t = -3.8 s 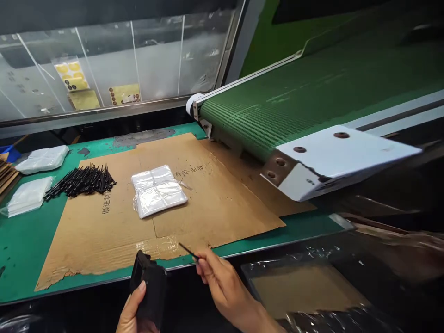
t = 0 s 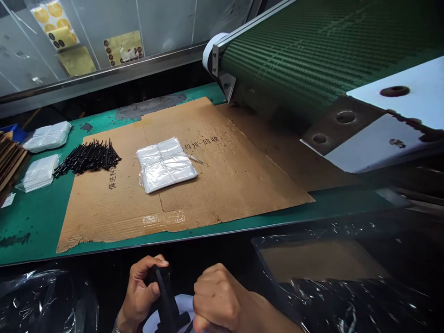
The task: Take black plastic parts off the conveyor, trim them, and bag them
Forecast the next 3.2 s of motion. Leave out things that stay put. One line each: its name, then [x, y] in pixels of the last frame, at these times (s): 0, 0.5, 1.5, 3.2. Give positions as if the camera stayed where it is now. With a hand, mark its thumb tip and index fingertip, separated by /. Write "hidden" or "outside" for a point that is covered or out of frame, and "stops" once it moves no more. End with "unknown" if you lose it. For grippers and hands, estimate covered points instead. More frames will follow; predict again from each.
black plastic part: [166, 298] [171, 275] [162, 278] [148, 288]
thin black trimming tool: [189, 327] [184, 317] [175, 299] [190, 236]
left hand: [156, 283]/[166, 269] [164, 266]/[149, 236] [162, 256]/[160, 243] [150, 267]/[167, 258]
right hand: [192, 323]/[207, 324] [192, 312]/[199, 303] [179, 300]/[197, 302] [201, 233]/[202, 248]

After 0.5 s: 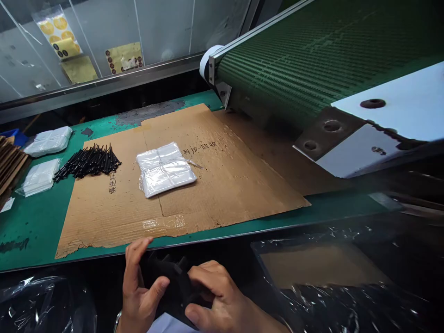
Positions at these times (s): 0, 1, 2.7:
black plastic part: [170, 280] [161, 284] [147, 295]
thin black trimming tool: [184, 323] [175, 305] [189, 241]
left hand: [164, 272]/[149, 241] [161, 261]/[160, 248] [149, 273]/[167, 264]
right hand: [191, 316]/[198, 309] [178, 306]/[196, 309] [199, 238]/[201, 253]

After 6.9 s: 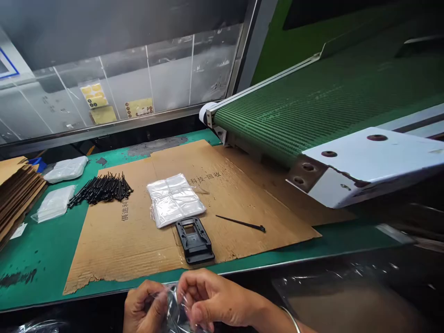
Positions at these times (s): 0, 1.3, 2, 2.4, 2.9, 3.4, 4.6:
black plastic part: [194, 240] [194, 240] [194, 240] [194, 240] [196, 241] [178, 318] [186, 266]
clear plastic bag: [177, 310] [210, 296] [180, 270] [184, 289] [160, 265] [174, 260] [201, 280]
right hand: [191, 313]/[181, 300] [203, 286]/[221, 313] [193, 293]/[183, 303] [195, 290]/[189, 302] [201, 244]/[207, 249] [204, 302]/[199, 312] [202, 263]/[196, 255]

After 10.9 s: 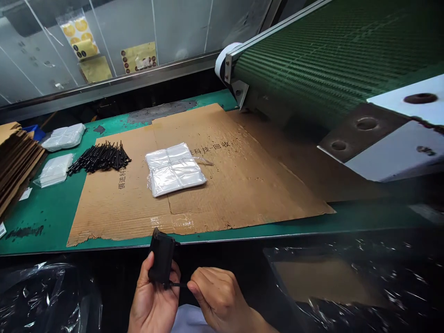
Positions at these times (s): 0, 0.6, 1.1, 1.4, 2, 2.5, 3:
black plastic part: [162, 257] [176, 273] [173, 275] [170, 276] [171, 264] [175, 273] [180, 286]
thin black trimming tool: [182, 285] [194, 242] [189, 276] [191, 289] [187, 290] [189, 280] [195, 250]
left hand: [153, 255]/[159, 248] [172, 270]/[171, 269] [175, 267]/[167, 270] [171, 267]/[166, 263] [170, 258]/[165, 270] [174, 265]/[171, 259] [175, 280]/[182, 255]
right hand: [192, 281]/[195, 297] [203, 242]/[207, 261] [196, 272]/[202, 285] [194, 286]/[210, 297] [197, 286]/[202, 304] [197, 273]/[200, 294] [205, 248]/[215, 272]

